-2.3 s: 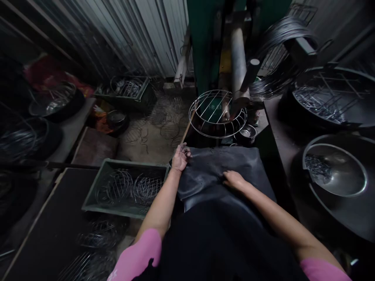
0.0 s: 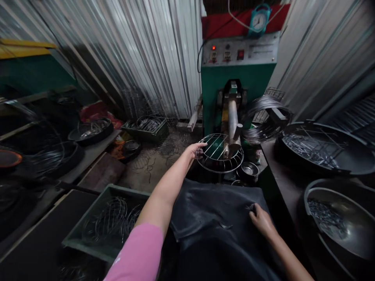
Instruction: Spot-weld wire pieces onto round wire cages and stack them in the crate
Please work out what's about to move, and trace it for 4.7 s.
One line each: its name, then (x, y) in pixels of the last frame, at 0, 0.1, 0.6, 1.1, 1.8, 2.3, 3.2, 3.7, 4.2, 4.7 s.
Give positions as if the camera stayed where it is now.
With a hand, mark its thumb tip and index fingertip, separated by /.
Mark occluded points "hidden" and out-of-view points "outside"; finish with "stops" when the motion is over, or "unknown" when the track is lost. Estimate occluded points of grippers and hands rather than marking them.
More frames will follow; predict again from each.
left hand: (206, 144)/(202, 145) (206, 145)/(202, 147) (201, 150)/(195, 155) (204, 151)/(197, 156) (205, 151)/(199, 156) (205, 152)/(199, 158) (205, 151)/(198, 159) (199, 149)/(198, 156) (203, 152)/(197, 154) (206, 155)/(199, 153)
right hand: (250, 211)/(249, 209) (250, 211)/(251, 211) (230, 170)/(228, 170) (228, 170)/(226, 171) (230, 166)/(229, 167) (231, 166)/(229, 167) (240, 166)/(237, 165) (251, 206)/(248, 202) (251, 193)/(251, 193) (230, 172)/(229, 173)

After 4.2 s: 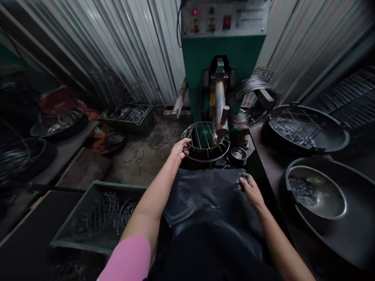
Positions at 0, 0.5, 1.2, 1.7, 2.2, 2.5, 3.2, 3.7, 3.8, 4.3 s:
right hand: (240, 176)/(240, 176) (219, 157)/(219, 159) (219, 155)/(218, 156) (218, 151)/(218, 152) (233, 165)/(230, 165) (240, 183)/(240, 180) (217, 157)/(215, 157) stops

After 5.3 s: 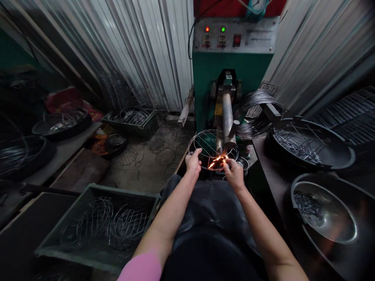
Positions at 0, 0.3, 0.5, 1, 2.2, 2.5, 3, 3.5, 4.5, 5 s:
left hand: (201, 148)/(194, 153) (201, 149)/(195, 155) (197, 150)/(194, 157) (198, 151)/(191, 153) (203, 148)/(195, 151) (189, 140)/(189, 147) (177, 177)/(174, 175) (181, 177)/(178, 174) (183, 174)/(178, 171) (200, 139)/(195, 142)
right hand: (225, 163)/(222, 162) (225, 162)/(222, 161) (232, 165)/(230, 162) (235, 171)/(229, 168) (223, 161)/(220, 162) (241, 189)/(239, 185) (223, 221)/(219, 220) (213, 226)/(213, 227) (239, 211)/(238, 211) (244, 212)/(240, 213)

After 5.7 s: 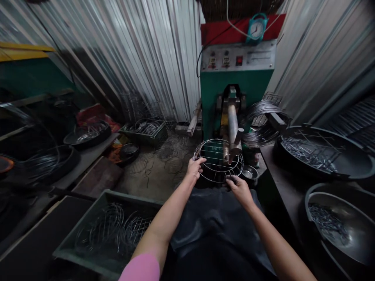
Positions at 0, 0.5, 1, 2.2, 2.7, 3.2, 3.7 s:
right hand: (225, 177)/(224, 178) (230, 172)/(229, 174) (230, 170)/(228, 171) (247, 210)/(249, 209) (251, 211)/(254, 210) (234, 175)/(232, 175) (230, 172)/(228, 173)

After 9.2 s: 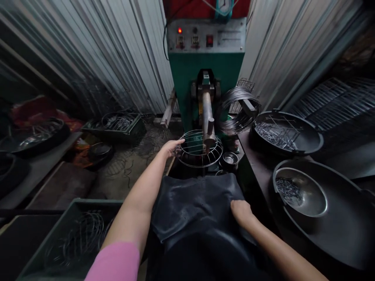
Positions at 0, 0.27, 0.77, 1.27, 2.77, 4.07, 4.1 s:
right hand: (237, 204)/(234, 207) (238, 196)/(236, 197) (240, 193)/(239, 193) (232, 196)/(231, 196) (209, 160)/(207, 160) (234, 191)/(230, 187) (234, 192)/(230, 187)

